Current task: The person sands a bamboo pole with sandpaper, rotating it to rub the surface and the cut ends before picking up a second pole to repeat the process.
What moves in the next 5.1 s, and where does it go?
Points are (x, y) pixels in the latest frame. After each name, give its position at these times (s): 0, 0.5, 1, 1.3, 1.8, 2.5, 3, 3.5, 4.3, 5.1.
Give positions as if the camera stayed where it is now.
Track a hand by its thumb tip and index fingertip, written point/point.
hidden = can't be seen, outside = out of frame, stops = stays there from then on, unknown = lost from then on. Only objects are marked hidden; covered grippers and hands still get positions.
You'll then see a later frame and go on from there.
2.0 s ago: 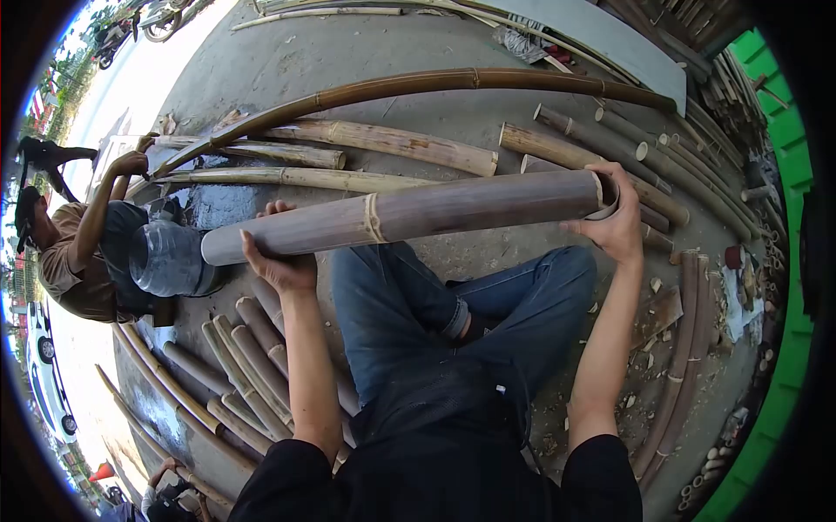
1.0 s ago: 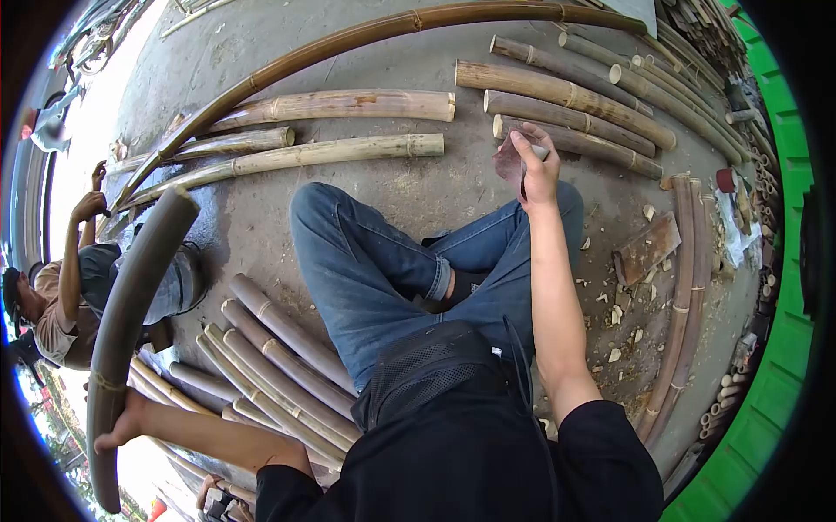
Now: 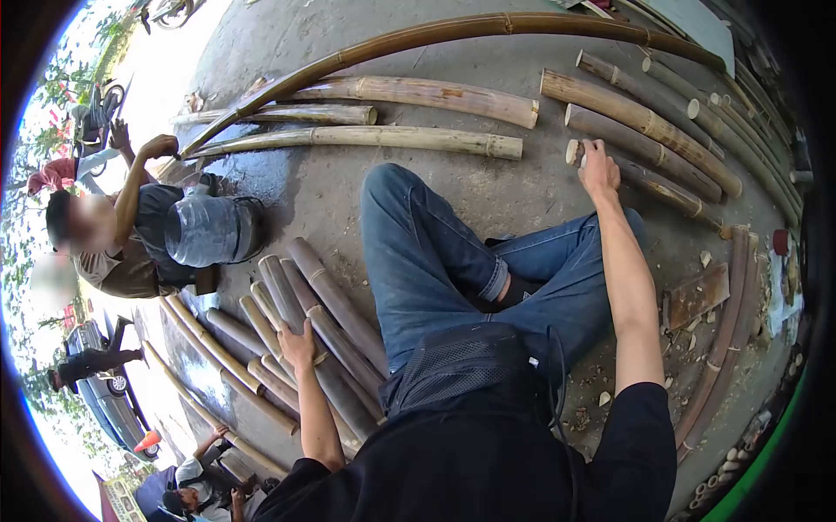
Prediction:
grey-brown bamboo pole with pale node ring: (313, 352) (319, 345) (276, 357) (276, 357) (276, 357) hidden hidden hidden hidden hidden
dark bamboo pole with trimmed end: (649, 183) (658, 140) (526, 121) (497, 175) (508, 128) (586, 147) (516, 90) (492, 56) hidden (500, 108)
piece of sandpaper: (694, 208) (767, 240) (678, 103) (632, 150) (628, 213) (630, 216) (520, 115) (493, 55) outside (516, 189)
left hand: (307, 323)/(278, 319) (313, 320)/(293, 325) (364, 214)/(323, 173) (616, 93)/outside (582, 37)/outside (586, 79)/outside outside outside outside outside
right hand: (586, 168)/(587, 143) (756, 141)/(773, 115) (617, 60)/(639, 14) (569, 130)/(612, 69) (603, 199)/(624, 174) (606, 203)/(630, 181) (515, 106)/(532, 63) (537, 59)/(515, 35) outside (525, 168)/(509, 155)

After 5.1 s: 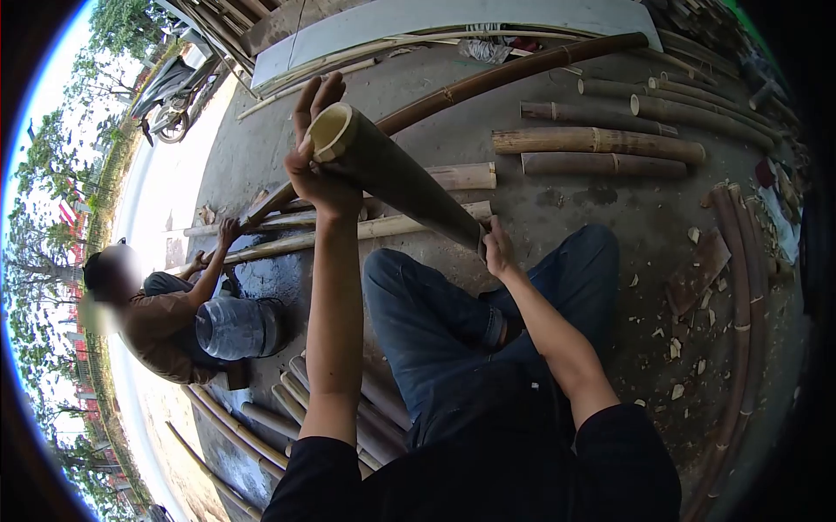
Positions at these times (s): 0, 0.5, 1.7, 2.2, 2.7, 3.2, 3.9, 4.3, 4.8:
dark bamboo pole with trimmed end: (408, 185) (378, 162) (355, 178) (404, 156) (416, 172) (428, 151) (429, 159) (421, 167) (412, 176)
piece of sandpaper: (482, 241) (383, 166) hidden hidden (486, 218) (440, 171) (486, 217) (485, 221) (483, 225)
left hand: (305, 136)/(318, 77) (301, 142)/(301, 87) (314, 161)/(310, 126) (363, 130)/(365, 88) (315, 130)/(303, 89) (340, 97)/(342, 60) (333, 94)/(335, 60) (341, 83)/(344, 47) (299, 127)/(300, 88)
right hand: (483, 222)/(470, 216) (394, 135)/(380, 150) (359, 135)/(351, 161) (421, 103)/(398, 140) (485, 200)/(473, 209) (453, 137)/(427, 147) (490, 200)/(474, 206) (400, 84)/(377, 96) (485, 206)/(471, 210)

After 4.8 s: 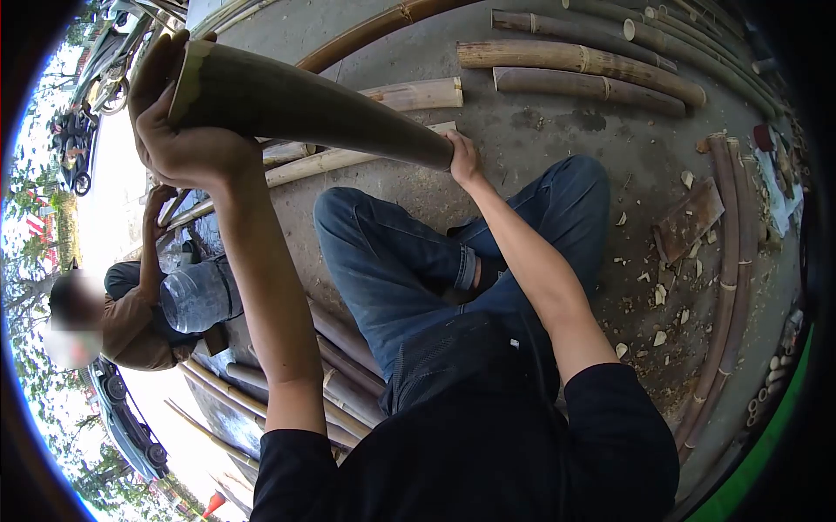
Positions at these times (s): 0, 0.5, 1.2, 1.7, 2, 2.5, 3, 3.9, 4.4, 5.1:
dark bamboo pole with trimmed end: (340, 117) (388, 125) (385, 114) (338, 111) (290, 61) (370, 108) (374, 106) (346, 120) (351, 107) (323, 91)
piece of sandpaper: (449, 153) (220, 65) (187, 13) (458, 161) (309, 91) (460, 165) (439, 153) (432, 177) (428, 171) (351, 121)
left hand: (164, 93)/(164, 40) (160, 98)/(151, 47) (172, 71)/(173, 24) (163, 76)/(161, 31) (188, 33)/outside (182, 58)/outside (194, 57)/(202, 14) (162, 93)/(167, 64) (172, 65)/(181, 33) (170, 60)/(182, 10)
right hand: (451, 131)/(434, 135) (238, 78)/(229, 54) (221, 35)/(214, 28) (448, 142)/(443, 130) (331, 32)/(319, 52) (456, 149)/(450, 147) (445, 145)/(441, 131) (446, 168)/(456, 138) (440, 167)/(461, 138) (371, 112)/(369, 75)

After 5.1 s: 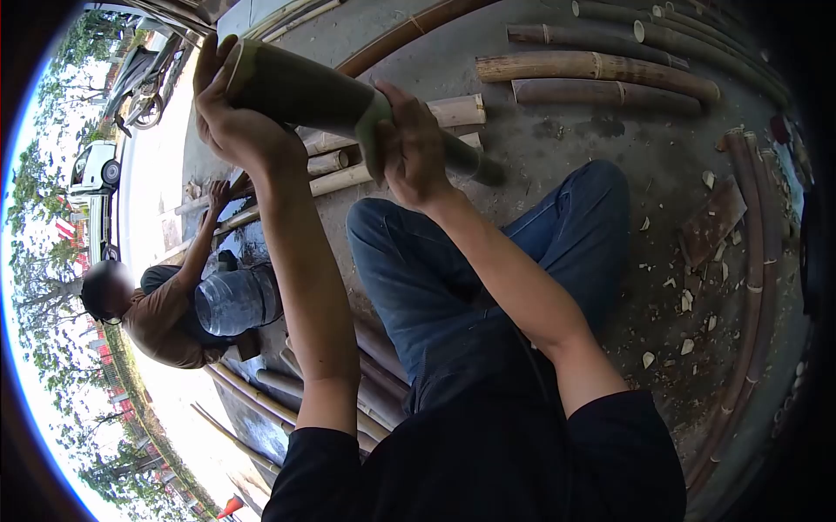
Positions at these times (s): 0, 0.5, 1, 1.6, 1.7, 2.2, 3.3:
dark bamboo pole with trimmed end: (346, 107) (320, 93) (423, 99) (363, 106) (367, 119) (419, 128) (368, 135)
piece of sandpaper: (372, 133) (340, 118) (234, 62) (392, 122) (416, 134) (250, 70) (429, 159)
left hand: (213, 79)/(219, 38) (202, 77)/(217, 38) (239, 53)/(264, 21) (239, 73)/outside (234, 84)/outside (191, 33)/(263, 3) (238, 48)/(253, 15)
right hand: (389, 124)/(387, 91) (329, 97)/(325, 55) (254, 59)/outside (386, 129)/(387, 75) (406, 123)/(390, 88) (219, 114)/(257, 39) (432, 148)/(418, 143)

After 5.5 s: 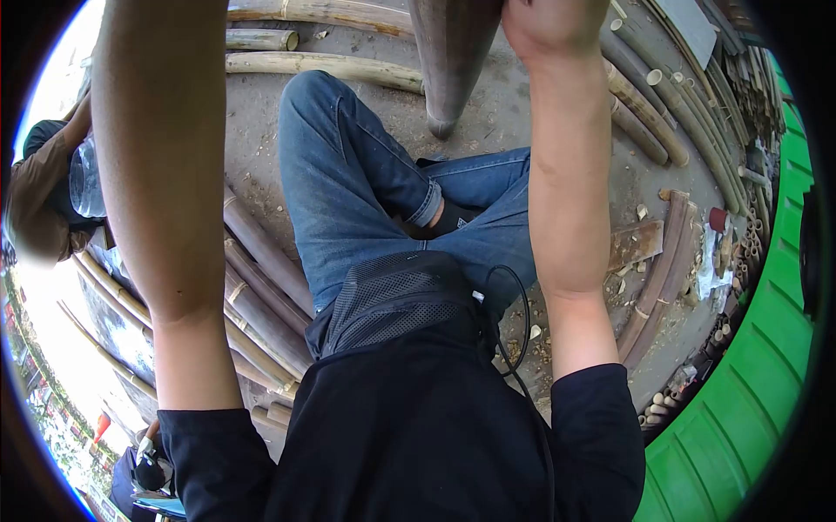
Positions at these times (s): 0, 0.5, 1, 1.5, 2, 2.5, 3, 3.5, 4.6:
dark bamboo pole with trimmed end: hidden hidden hidden (545, 26) (450, 23) (480, 32) (414, 18) (424, 38) (421, 73)
piece of sandpaper: hidden hidden hidden (476, 104) (463, 115) (458, 119) (450, 109) (450, 127) (450, 125)

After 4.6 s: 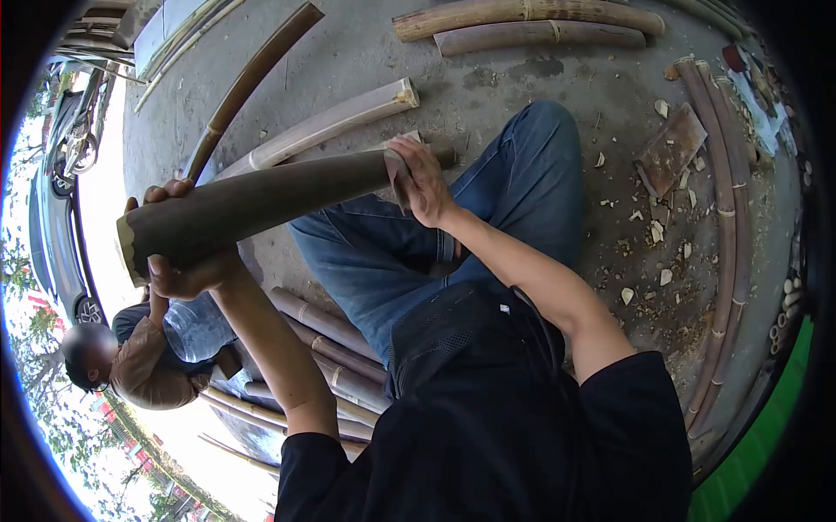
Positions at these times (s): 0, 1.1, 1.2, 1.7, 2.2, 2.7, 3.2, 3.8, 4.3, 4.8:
dark bamboo pole with trimmed end: (300, 189) (294, 192) (291, 202) (292, 216) (283, 205) (273, 204) (280, 208) (283, 213) (278, 221) (313, 212)
piece of sandpaper: (397, 176) (386, 170) (398, 162) (376, 177) (399, 165) (377, 182) (404, 170) (386, 175) (438, 178) (212, 229)
left hand: (152, 266)/(134, 195) (144, 254)/(134, 203) (134, 251)/(135, 214) (141, 286)/(136, 241) (130, 241)/(118, 223) (133, 245)/(145, 197) (174, 284)/(163, 172) (158, 236)/(147, 207) (150, 267)/(151, 225) (164, 289)/(166, 205)
right hand: (406, 160)/(398, 145) (398, 166)/(393, 149) (402, 167)/(401, 152) (390, 170)/(389, 157) (402, 168)/(399, 152) (389, 178)/(383, 160) (392, 177)/(391, 159) (393, 181)/(388, 165) (398, 170)/(397, 165) (220, 250)/(205, 191)

